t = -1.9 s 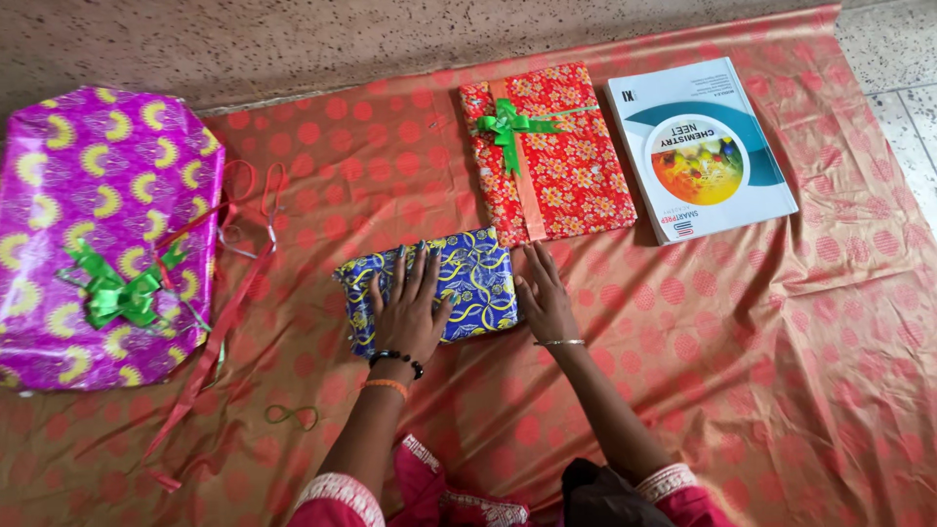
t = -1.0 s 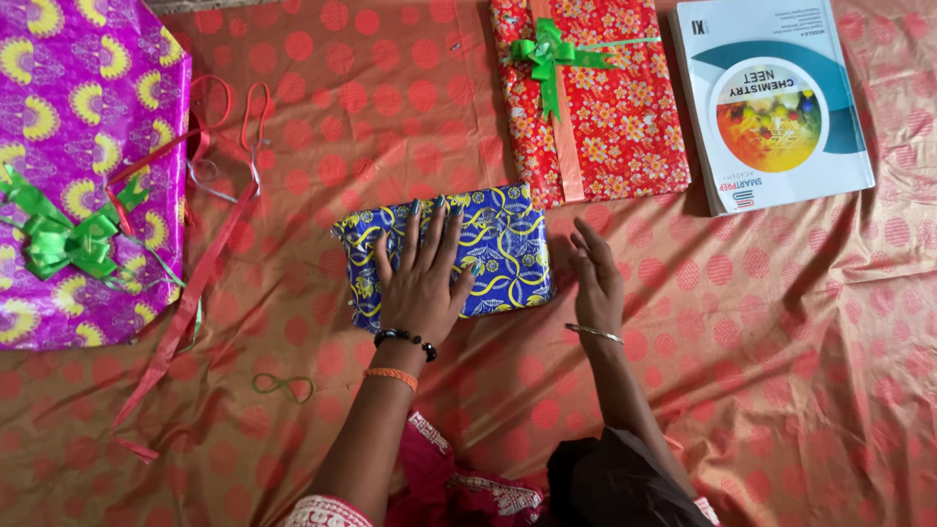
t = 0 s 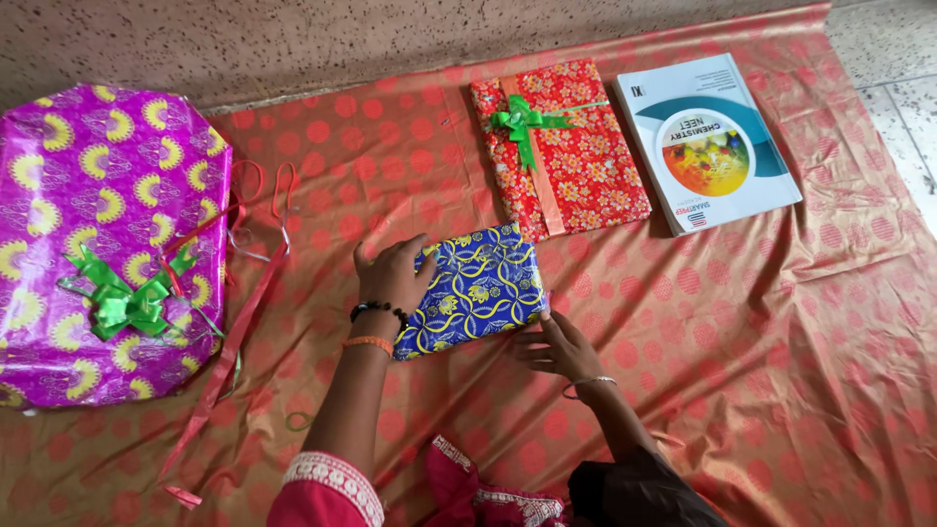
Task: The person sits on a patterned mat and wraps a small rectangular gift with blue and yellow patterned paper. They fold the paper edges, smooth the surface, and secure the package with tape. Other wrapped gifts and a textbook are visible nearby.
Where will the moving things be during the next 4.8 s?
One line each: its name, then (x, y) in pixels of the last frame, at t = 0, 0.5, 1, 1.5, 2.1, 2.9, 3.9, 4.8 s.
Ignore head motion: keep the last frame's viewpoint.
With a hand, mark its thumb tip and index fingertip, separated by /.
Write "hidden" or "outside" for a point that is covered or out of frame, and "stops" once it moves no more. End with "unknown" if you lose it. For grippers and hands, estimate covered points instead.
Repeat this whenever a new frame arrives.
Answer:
blue and yellow wrapped gift box: (463, 293) (444, 271) (462, 202) (438, 226) (440, 237) (443, 241) (446, 241) (441, 202)
left hand: (431, 256)/(424, 238) (421, 240)/(411, 201) (417, 214)/(390, 179) (406, 248)/(390, 176) (409, 259)/(391, 210) (419, 255)/(399, 212) (407, 236)/(393, 227) (367, 189)/(335, 143)
right hand: (546, 315)/(536, 311) (525, 291)/(539, 258) (517, 227)/(530, 150) (494, 238)/(495, 160) (508, 244)/(487, 174) (463, 225)/(466, 200) (487, 202)/(485, 187) (530, 208)/(540, 172)

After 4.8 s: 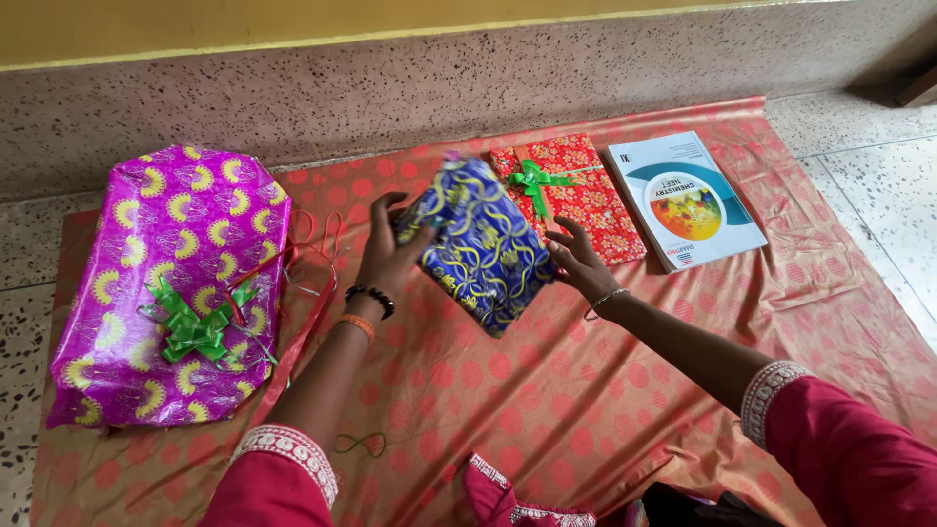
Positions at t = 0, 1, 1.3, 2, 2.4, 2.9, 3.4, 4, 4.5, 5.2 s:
blue and yellow wrapped gift box: (479, 244) (511, 259) (507, 270) (505, 273) stops
left hand: (432, 228)/(402, 195) (486, 270)/(477, 205) (486, 281)/(480, 248) (481, 270)/(471, 258) (479, 269)/(477, 248) (478, 269)/(469, 259) (476, 266)/(468, 257) (475, 266)/(463, 255) (476, 264)/(466, 252) (475, 265)/(470, 224)
right hand: (555, 244)/(558, 219) (541, 274)/(527, 202) (538, 288)/(520, 214) (544, 283)/(537, 224) (544, 274)/(539, 228) (540, 262)/(543, 237) (543, 261)/(537, 220) (554, 261)/(558, 248) (550, 253)/(556, 244) (549, 256)/(548, 235)

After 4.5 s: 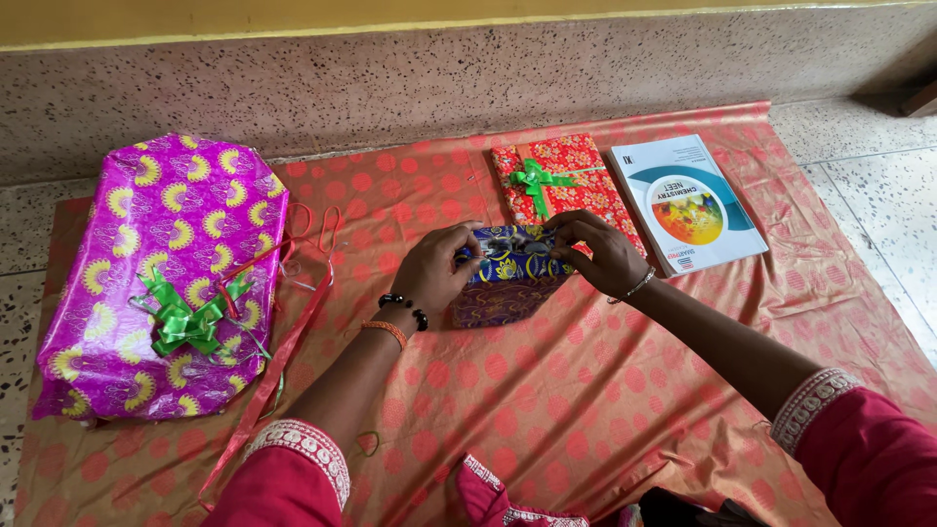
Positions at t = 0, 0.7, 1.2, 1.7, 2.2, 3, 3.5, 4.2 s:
left hand: (479, 263)/(470, 250) (478, 263)/(474, 221) (476, 264)/(485, 246) (481, 256)/(485, 244) (483, 261)/(481, 243) (481, 271)/(477, 256) (482, 269)/(483, 244) (484, 268)/(479, 254)
right hand: (555, 253)/(561, 244) (553, 256)/(553, 235) (548, 254)/(546, 233) (532, 241)/(529, 226) (497, 258)/(496, 248) (499, 248)/(503, 239) (504, 252)/(507, 242) (498, 260)/(500, 248)

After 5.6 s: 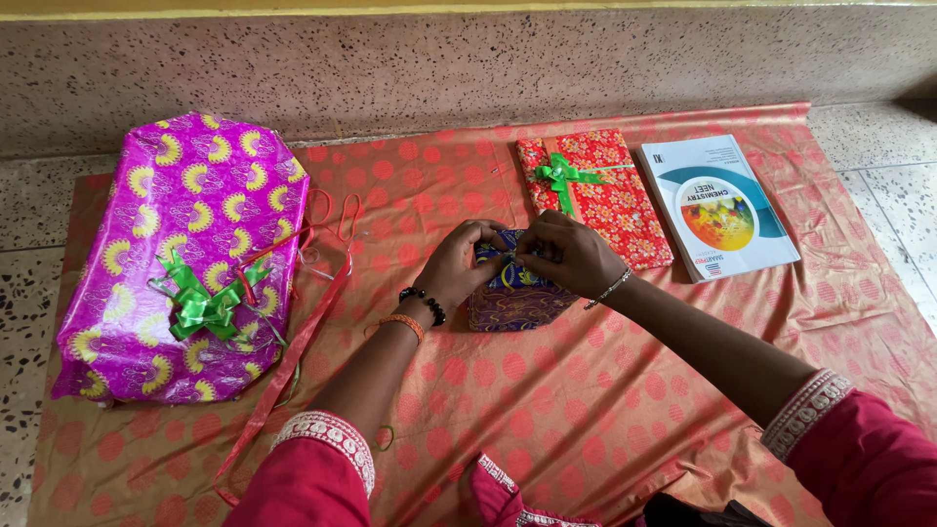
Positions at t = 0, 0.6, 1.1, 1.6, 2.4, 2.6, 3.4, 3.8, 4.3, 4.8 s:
left hand: (507, 261)/(502, 247) (505, 256)/(503, 241) (502, 255)/(503, 239) (503, 263)/(502, 244) (503, 264)/(496, 250) (502, 266)/(496, 250) (493, 257)/(506, 239) (549, 247)/(554, 230) (570, 243)/(568, 232) (570, 246)/(567, 238)
right hand: (521, 264)/(525, 249) (522, 249)/(522, 235) (538, 227)/(533, 216) (544, 243)/(539, 232) (528, 248)/(527, 237) (549, 211)/(544, 208) (598, 251)/(593, 243) stops

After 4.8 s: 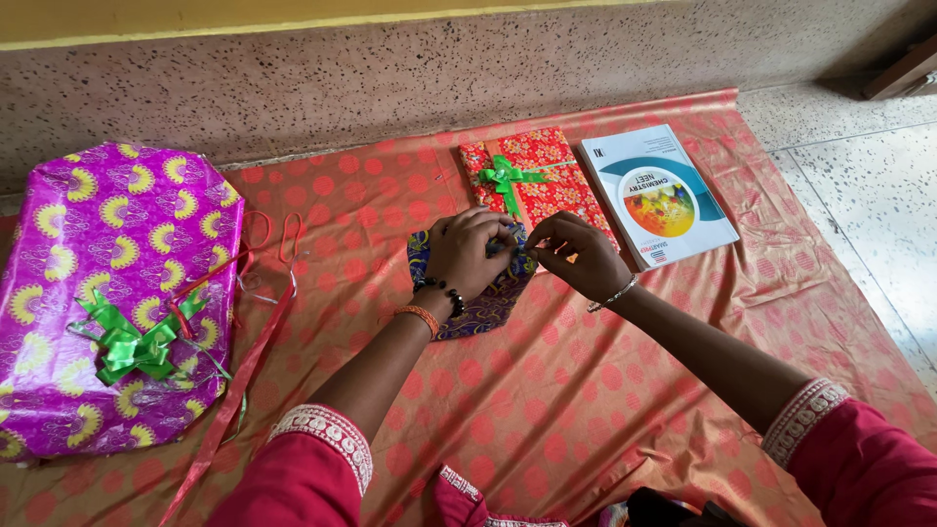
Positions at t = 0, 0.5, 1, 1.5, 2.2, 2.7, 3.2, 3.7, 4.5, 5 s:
left hand: (511, 251)/(507, 244) (508, 252)/(504, 247) (482, 265)/(470, 231) (487, 283)/(477, 263) (486, 276)/(478, 247) (488, 272)/(478, 243) (487, 277)/(475, 250) (486, 276)/(477, 241) (436, 278)/(429, 260) (433, 268)/(428, 247)
right hand: (535, 254)/(533, 243) (553, 252)/(552, 242) (535, 265)/(536, 256) (529, 264)/(529, 254) (516, 256)/(515, 245) (504, 264)/(503, 257) (499, 266)/(512, 245) (507, 257)/(512, 241) (497, 263)/(499, 244) (464, 248)/(452, 244)

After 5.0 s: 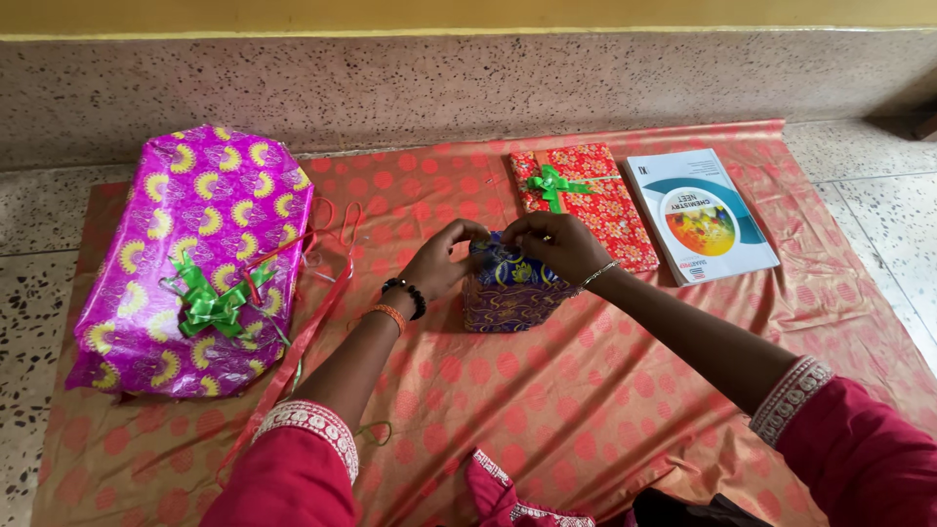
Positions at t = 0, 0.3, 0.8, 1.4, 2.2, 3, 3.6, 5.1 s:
left hand: (488, 259)/(483, 240) (468, 250)/(464, 234) (469, 257)/(464, 234) (472, 255)/(470, 236) (483, 253)/(490, 235) (485, 255)/(490, 242) (483, 258)/(481, 252) (494, 286)/(480, 247)
right hand: (520, 241)/(508, 237) (533, 227)/(522, 221) (593, 229)/(580, 227) (587, 251)/(571, 243) (566, 258)/(558, 226) (570, 258)/(563, 238) (570, 260)/(566, 246) (566, 281)/(565, 247)

